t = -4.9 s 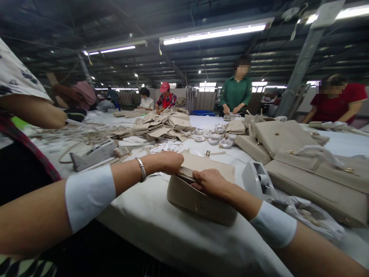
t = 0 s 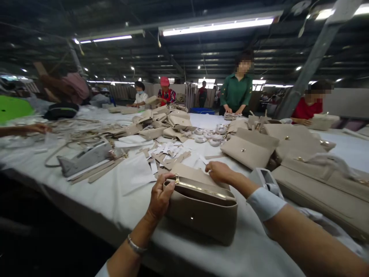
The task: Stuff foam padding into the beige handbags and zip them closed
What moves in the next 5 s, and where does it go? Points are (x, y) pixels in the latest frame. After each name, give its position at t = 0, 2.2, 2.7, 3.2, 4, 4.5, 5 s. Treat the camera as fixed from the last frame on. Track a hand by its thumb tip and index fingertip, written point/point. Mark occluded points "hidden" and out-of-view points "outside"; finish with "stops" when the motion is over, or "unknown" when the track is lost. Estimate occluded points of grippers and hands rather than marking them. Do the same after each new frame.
beige handbag: (202, 204) hidden hidden (189, 185) (203, 199) (196, 215) (196, 215)
white foam padding: (131, 139) (133, 137) (161, 125) (179, 160) (197, 175) (214, 190) (200, 194)
left hand: (172, 181)/(174, 176) (130, 144)/(131, 146) (155, 128)/(156, 127) (174, 156)/(174, 153) unknown

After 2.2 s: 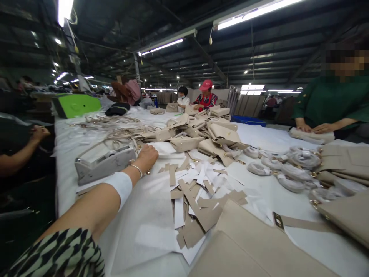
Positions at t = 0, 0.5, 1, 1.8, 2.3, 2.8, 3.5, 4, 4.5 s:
white foam padding: (160, 148) (206, 145) (255, 274) hidden hidden hidden hidden hidden hidden
left hand: (155, 156)/(156, 158) (194, 149)/(195, 145) (237, 248)/(228, 219) unknown

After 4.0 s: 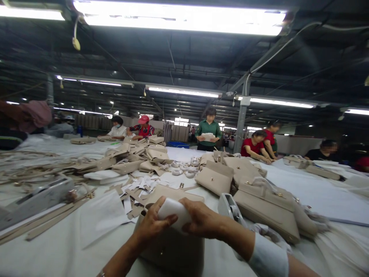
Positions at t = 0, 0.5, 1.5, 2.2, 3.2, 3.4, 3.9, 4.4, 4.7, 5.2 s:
beige handbag: (172, 245) (172, 245) (175, 240) (173, 239) (173, 237) (173, 242) (175, 246) (175, 241) (174, 245) (173, 241)
white foam padding: (175, 213) (169, 211) (187, 207) (183, 205) (192, 198) (185, 206) (171, 224) (164, 229) (160, 232) hidden
left hand: (177, 216)/(171, 212) (173, 216)/(171, 213) (160, 232)/(163, 224) (154, 242)/(160, 236) (153, 238)/(156, 241) (151, 240)/(157, 241) (147, 244)/(155, 241) (149, 239)/(153, 241) (147, 241)/(153, 243) (143, 238)/(154, 233)
right hand: (187, 234)/(178, 211) (189, 232)/(175, 211) (195, 206)/(195, 203) (191, 202)/(191, 199) (202, 198)/(198, 198) (193, 202)/(191, 202) (178, 220)/(179, 216) (160, 234)/(160, 228) (164, 243)/(161, 227) (159, 241)/(159, 238)

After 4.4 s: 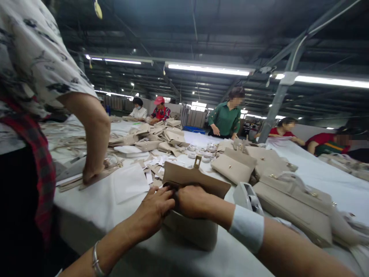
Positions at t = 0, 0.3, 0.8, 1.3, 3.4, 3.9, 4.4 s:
beige handbag: (192, 215) (192, 219) (191, 215) (194, 219) (197, 200) (195, 208) (198, 210)
left hand: (169, 209)/(173, 212) (168, 210)/(173, 213) (164, 207)/(173, 205) (182, 207)/(180, 204) (196, 207)/(205, 201) (203, 203)/(210, 198) unknown
right hand: (179, 207)/(179, 202) (184, 216)/(180, 201) (178, 213)/(178, 210) (184, 215)/(190, 211) unknown

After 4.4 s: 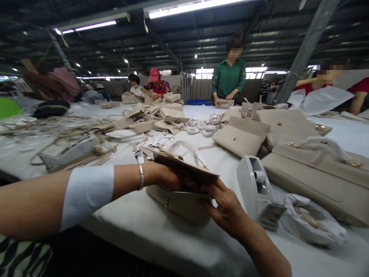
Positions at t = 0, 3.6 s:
beige handbag: (180, 196) (179, 187)
right hand: (205, 200)/(199, 193) (207, 183)/(206, 184)

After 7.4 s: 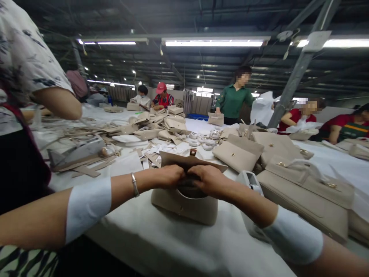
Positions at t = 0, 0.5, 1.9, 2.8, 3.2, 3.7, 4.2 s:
white foam padding: hidden (171, 179) (188, 182) hidden hidden hidden hidden
right hand: (195, 182)/(188, 177) (177, 183)/(181, 186) (197, 186)/(198, 184) (206, 192)/(200, 189) (209, 191)/(201, 188) (213, 190)/(216, 195) (210, 186)/(210, 190)

